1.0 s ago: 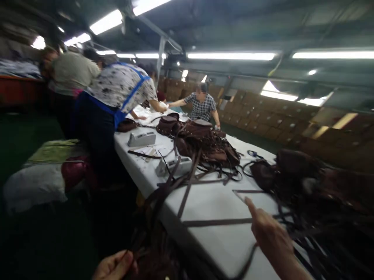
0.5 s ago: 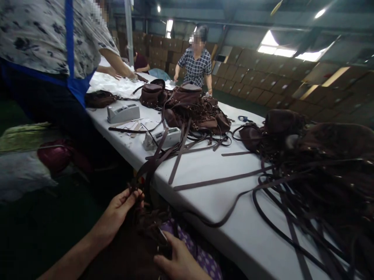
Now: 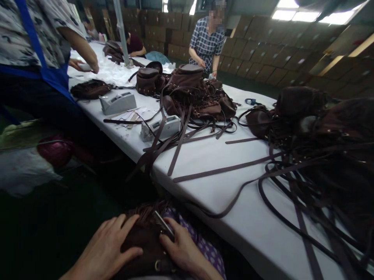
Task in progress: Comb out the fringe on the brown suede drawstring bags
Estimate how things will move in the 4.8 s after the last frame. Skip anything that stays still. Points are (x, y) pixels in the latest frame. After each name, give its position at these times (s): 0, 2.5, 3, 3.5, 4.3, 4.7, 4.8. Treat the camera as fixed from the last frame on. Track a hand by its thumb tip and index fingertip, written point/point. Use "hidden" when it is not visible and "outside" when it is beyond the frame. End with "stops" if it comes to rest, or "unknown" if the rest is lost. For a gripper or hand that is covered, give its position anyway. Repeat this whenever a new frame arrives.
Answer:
brown suede fringed drawstring bag: (145, 247) (143, 233) hidden (213, 191) (218, 194) (236, 196) (236, 197)
small pale comb: (164, 224) hidden hidden hidden (267, 166) (275, 161) (275, 167)
left hand: (133, 246)/(135, 219) (160, 188)/(168, 207) unknown

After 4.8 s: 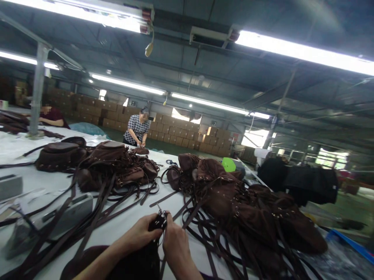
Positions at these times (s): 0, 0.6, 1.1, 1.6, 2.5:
brown suede fringed drawstring bag: (133, 266) (117, 272) (125, 267) (117, 264) (123, 271)
small pale comb: (163, 214) (147, 249) (162, 208) (168, 206) (162, 213)
left hand: (163, 229)/(165, 222) (158, 209)/(159, 212) (158, 225)/(157, 210) (148, 213)/(148, 224) (160, 225)/(162, 216)
right hand: (168, 228)/(163, 217) (167, 247)/(157, 241) (174, 216)/(169, 205) (178, 217)/(171, 211) (172, 226)/(165, 219)

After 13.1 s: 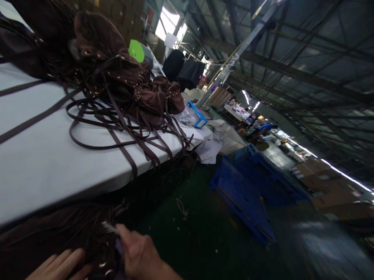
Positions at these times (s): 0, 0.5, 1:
small pale comb: (111, 229) (124, 222) (134, 217)

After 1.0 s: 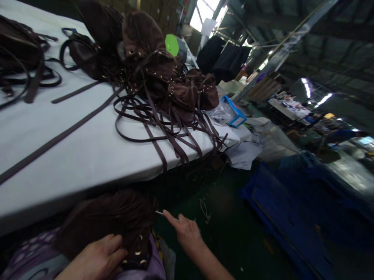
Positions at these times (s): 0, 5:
small pale comb: (160, 213) (147, 189)
left hand: (119, 260)/(126, 262) (80, 232)/(115, 189)
right hand: (183, 226)/(165, 211) (163, 189)/(150, 183)

